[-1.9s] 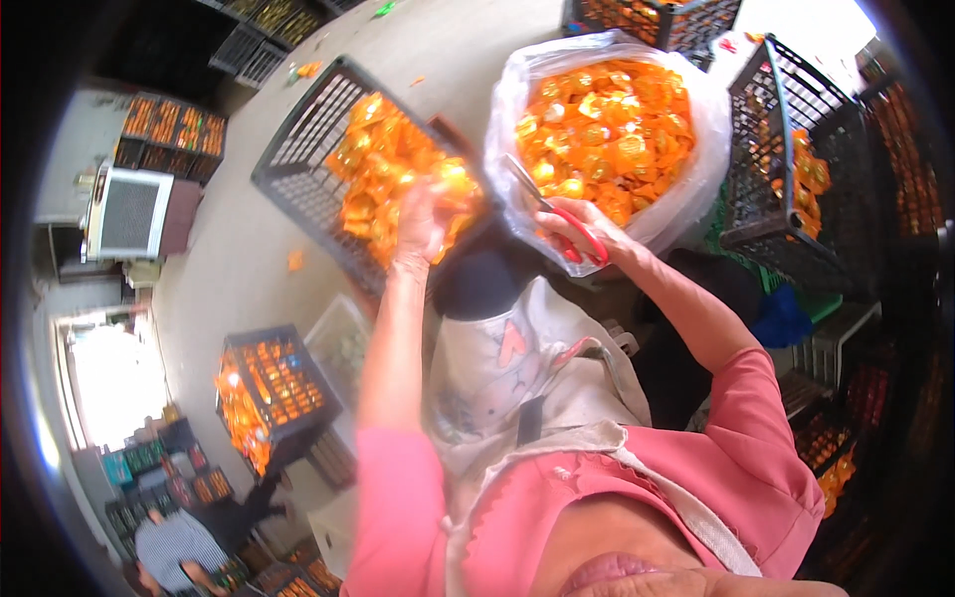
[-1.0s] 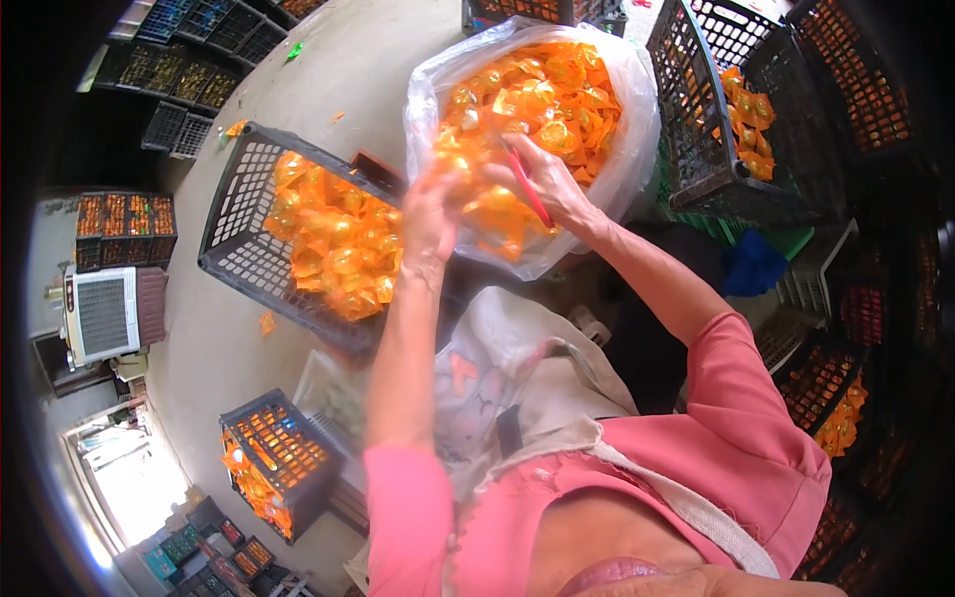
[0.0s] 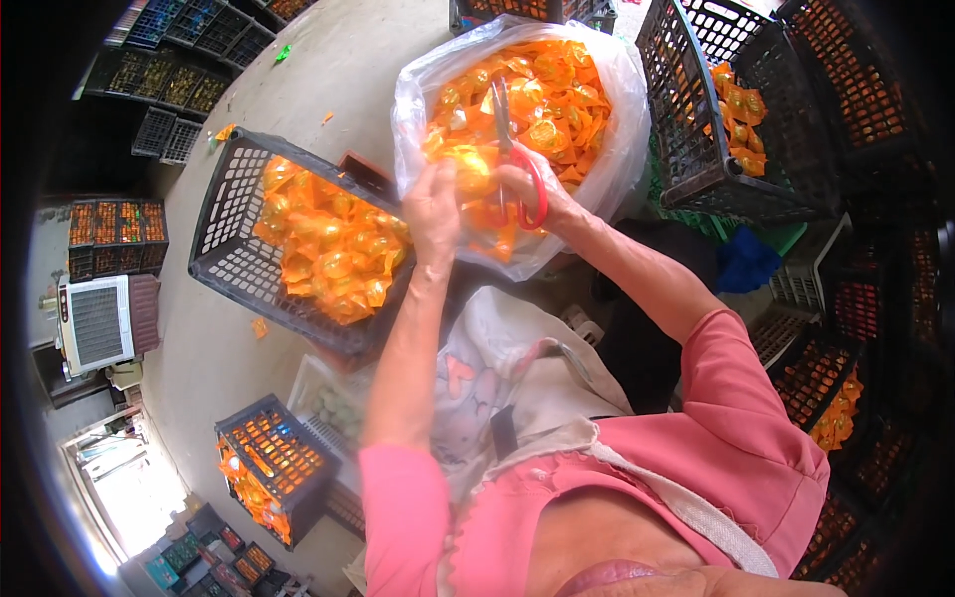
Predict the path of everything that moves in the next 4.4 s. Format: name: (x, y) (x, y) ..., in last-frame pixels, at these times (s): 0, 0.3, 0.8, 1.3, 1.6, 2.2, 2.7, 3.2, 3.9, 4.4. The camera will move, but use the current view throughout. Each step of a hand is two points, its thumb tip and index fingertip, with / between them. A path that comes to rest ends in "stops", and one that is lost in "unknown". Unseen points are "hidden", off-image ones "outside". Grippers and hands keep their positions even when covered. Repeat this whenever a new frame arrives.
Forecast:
red-handled scissors: (509, 152) (516, 139) (516, 134) (514, 132) (511, 135) (522, 135) (521, 135) (690, 81) (546, 116) (488, 186)
egg in orange wrapper: (467, 169) (467, 148) (464, 158) (463, 166) (462, 174) (476, 169) (486, 179) (670, 23) hidden hidden
orange egg wrapper: hidden hidden hidden hidden hidden hidden hidden hidden (336, 274) (416, 176)
left hand: (448, 168)/(454, 164) (466, 174)/(457, 155) (447, 175)/(442, 164) (439, 172)/(434, 167) (440, 181)/(438, 165) (455, 177)/(450, 151) (468, 175)/(470, 169) (354, 189)/(359, 186) (331, 260)/(330, 257) (390, 167)/(406, 151)
right hand: (493, 172)/(487, 154) (495, 165)/(498, 143) (492, 152)/(492, 136) (495, 158)/(492, 136) (493, 159)/(485, 134) (506, 154)/(501, 137) (503, 146)/(498, 145) (699, 60)/(690, 54) (523, 123)/(520, 115) (473, 201)/(468, 195)

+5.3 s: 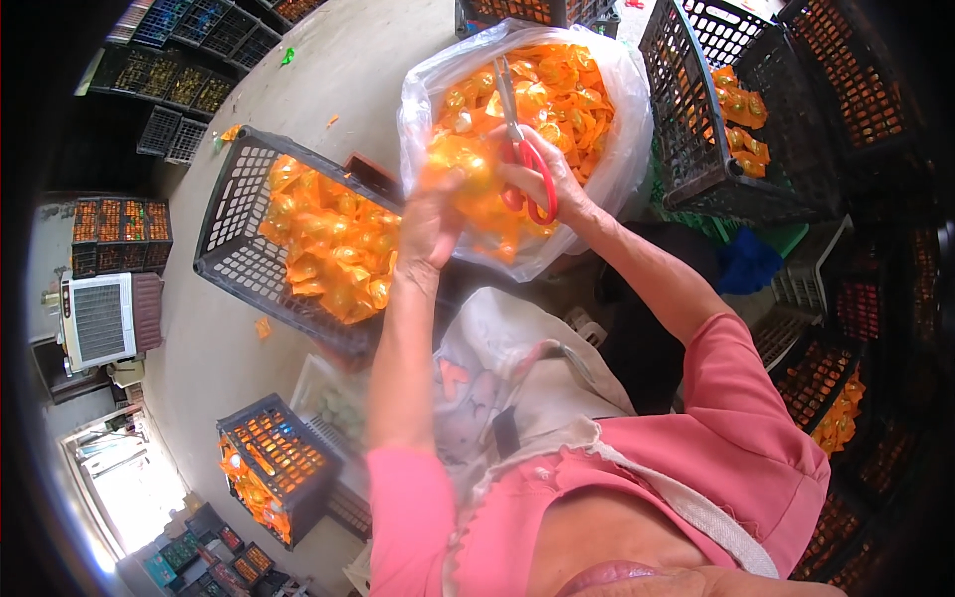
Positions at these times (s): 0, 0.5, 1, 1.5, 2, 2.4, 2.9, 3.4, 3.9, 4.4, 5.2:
red-handled scissors: (519, 142) (514, 143) (503, 150) (498, 195) (509, 188) (519, 193) (527, 188) (522, 185) (544, 173) (535, 159) (502, 200)
orange egg wrapper: (466, 167) (462, 166) (457, 177) (429, 171) (436, 164) (447, 166) (451, 162) (457, 160) hidden hidden hidden
pale green egg: hidden hidden hidden hidden hidden hidden hidden hidden (460, 185) (440, 195) (404, 213)
orange egg wrapper: hidden hidden hidden hidden hidden hidden hidden hidden hidden (354, 271) (426, 165)
left hand: (452, 173)/(459, 154) (444, 167)/(449, 150) (444, 168)/(446, 150) (409, 162)/(418, 149) (427, 171)/(430, 160) (451, 175)/(448, 165) (472, 175)/(460, 165) (468, 171)/(466, 160) (445, 161)/(448, 156) (378, 274)/(362, 274) (398, 170)/(408, 165)
right hand: (499, 173)/(493, 144) (492, 172)/(490, 147) (486, 182)/(486, 156) (482, 206)/(489, 200) (492, 204)/(504, 190) (506, 214)/(512, 189) (514, 211)/(522, 187) (503, 203)/(521, 188) (537, 126)/(524, 162) (525, 143)/(515, 165) (481, 216)/(493, 210)

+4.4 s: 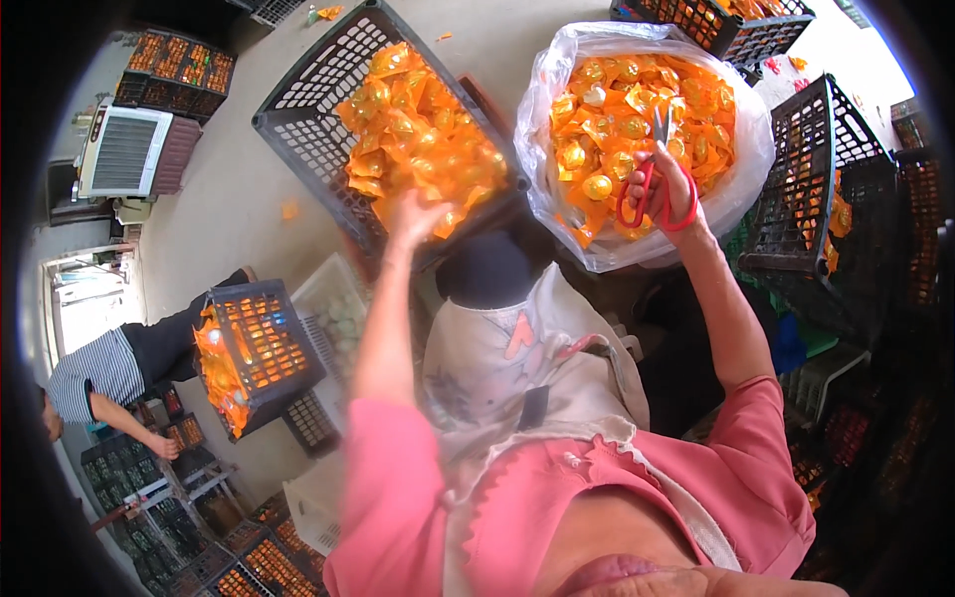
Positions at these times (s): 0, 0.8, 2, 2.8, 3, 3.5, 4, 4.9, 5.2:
red-handled scissors: (660, 164) (621, 187) (654, 185) (634, 174) (687, 170) (656, 164) (658, 195) (627, 184) (659, 199)
pale green egg: (559, 152) (522, 152) (554, 166) (575, 181) (570, 142) (337, 403) hidden hidden hidden
orange egg wrapper: (421, 187) (565, 118) (590, 128) (588, 145) hidden hidden hidden hidden hidden
pale green egg: hidden hidden hidden hidden (577, 115) (324, 393) hidden hidden hidden
left hand: (446, 200)/(427, 194) (538, 109)/(545, 109) (598, 133)/(588, 123) (601, 147)/(611, 147) (566, 98)/(586, 101) (311, 395)/(320, 386) (381, 372)/(373, 374) (345, 496)/(345, 500) (351, 478)/(347, 482)
right hand: (657, 145)/(638, 160) (600, 192)/(606, 191) (633, 202)/(644, 179) (625, 172)/(628, 154) (686, 131)/(659, 138) (648, 144)/(639, 153) (639, 182)/(641, 188) (598, 178)/(608, 186) (629, 181)/(632, 193)

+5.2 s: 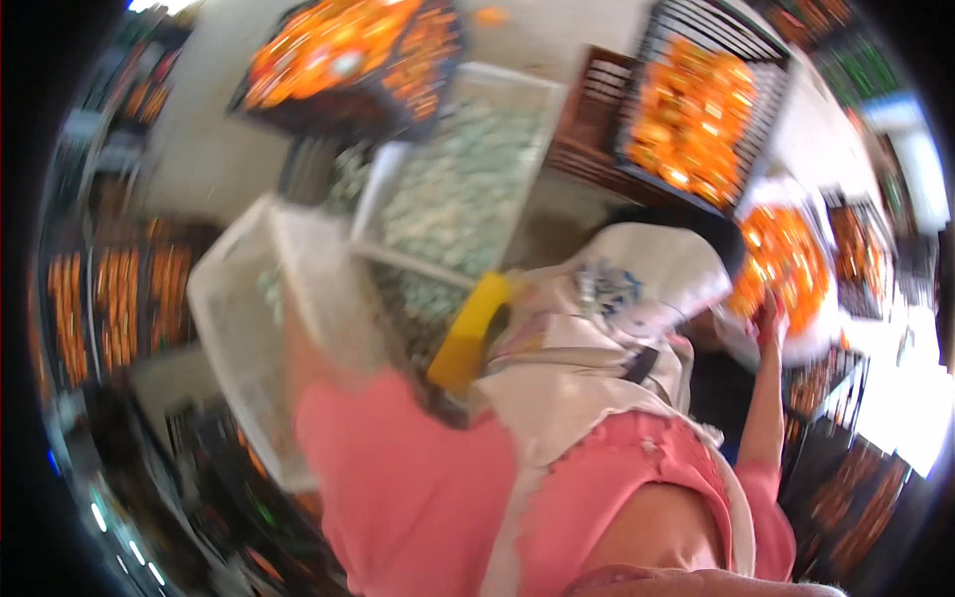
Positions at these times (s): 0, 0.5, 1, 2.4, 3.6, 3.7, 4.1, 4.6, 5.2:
red-handled scissors: (771, 310) (771, 283) (767, 277) (794, 283) (809, 317) (806, 320) (782, 276) (764, 269) (788, 287)
egg in orange wrapper: hidden hidden (631, 130) (802, 251) hidden hidden hidden hidden hidden
orange egg wrapper: hidden hidden hidden hidden hidden hidden (652, 109) (786, 198) (800, 237)
left hand: (290, 270)/(280, 270) (540, 125)/(548, 107) (628, 145)/(635, 135) (798, 266)/(800, 256) (786, 177)/(785, 175) (743, 125)/(739, 123) (661, 122)/(640, 116) (788, 193)/(788, 188) (803, 236)/(803, 226)
right hand: (769, 285)/(759, 291) (769, 275)/(761, 280) (764, 268)/(756, 268) (787, 278)/(795, 275) (819, 308)/(817, 308) (815, 302)/(814, 302) (780, 271)/(773, 264) (767, 265)/(751, 252) (790, 279)/(781, 278)

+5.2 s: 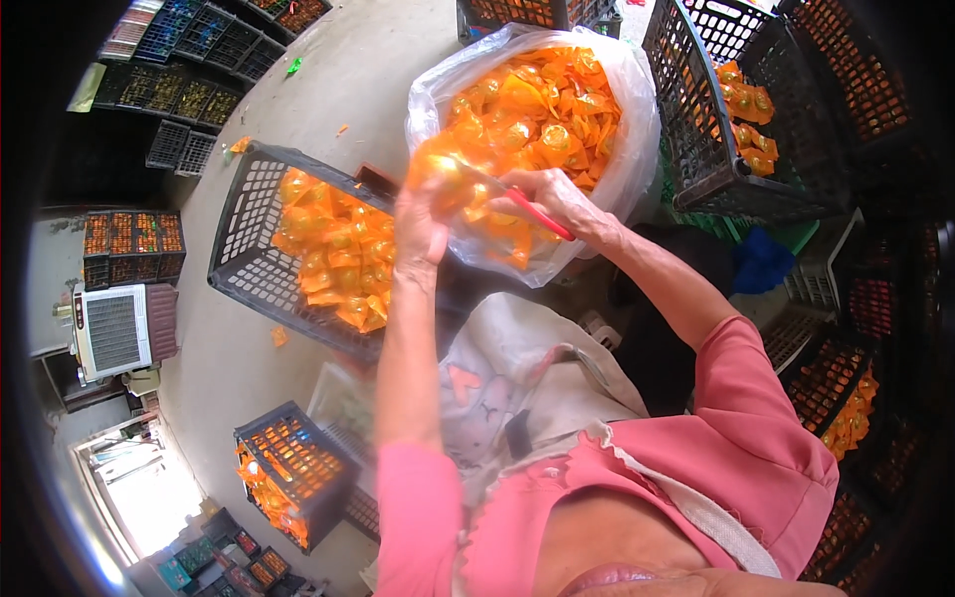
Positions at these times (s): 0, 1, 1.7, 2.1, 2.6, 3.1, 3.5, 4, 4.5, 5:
red-handled scissors: (515, 196) (531, 196) (531, 186) (536, 185) (537, 181) (547, 185) (535, 190) (533, 159) (544, 151) (558, 139)
orange egg wrapper: (446, 170) (462, 173) (458, 176) (468, 163) (476, 161) (476, 164) (478, 178) (472, 173) (501, 154) hidden
pale green egg: hidden hidden hidden hidden hidden hidden hidden hidden (519, 174) (501, 182)
left hand: (439, 175)/(436, 154) (463, 175)/(457, 163) (481, 174)/(472, 149) (495, 167)/(466, 157) (502, 167)/(468, 159) (503, 168)/(478, 163) (500, 192)/(478, 180) (491, 163)/(497, 171) (504, 151)/(524, 169) (494, 162)/(506, 161)
right hand: (496, 207)/(506, 198) (516, 214)/(529, 194) (518, 201)/(533, 182) (522, 198)/(531, 194) (520, 193)/(532, 183) (530, 194)/(539, 194) (517, 206)/(534, 189) (530, 160)/(523, 158) (531, 163)/(522, 145) (546, 136)/(542, 117)

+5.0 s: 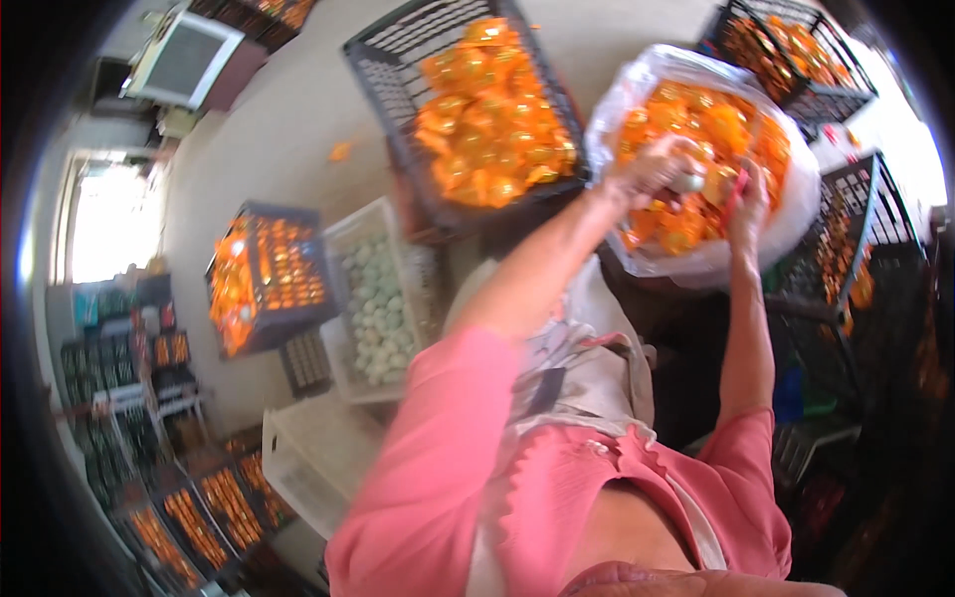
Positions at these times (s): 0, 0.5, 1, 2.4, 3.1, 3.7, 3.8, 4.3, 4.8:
red-handled scissors: (739, 187) (739, 186) (679, 185) (705, 202) (705, 201) (702, 201) (702, 198) (706, 201) (714, 207)
pale green egg: (688, 178) (597, 167) (525, 165) (637, 167) (641, 167) (640, 158) (643, 164) (651, 183) (602, 134)
orange egg wrapper: hidden hidden (530, 147) (675, 140) (670, 144) (668, 135) (670, 134) (672, 148) hidden
left hand: (700, 161)/(701, 167) (538, 143)/(531, 127) (531, 134)/(527, 142) (673, 146)/(671, 139) (670, 146)/(673, 144) (672, 139)/(668, 134) (672, 139)/(667, 134) (685, 158)/(678, 156) (596, 85)/(626, 105)
right hand: (733, 176)/(740, 162) (726, 170)/(735, 165) (657, 189)/(670, 174) (687, 206)/(696, 192) (691, 201)/(698, 201) (684, 204)/(696, 193) (684, 202)/(696, 191) (689, 199)/(697, 201) (739, 174)/(715, 184)

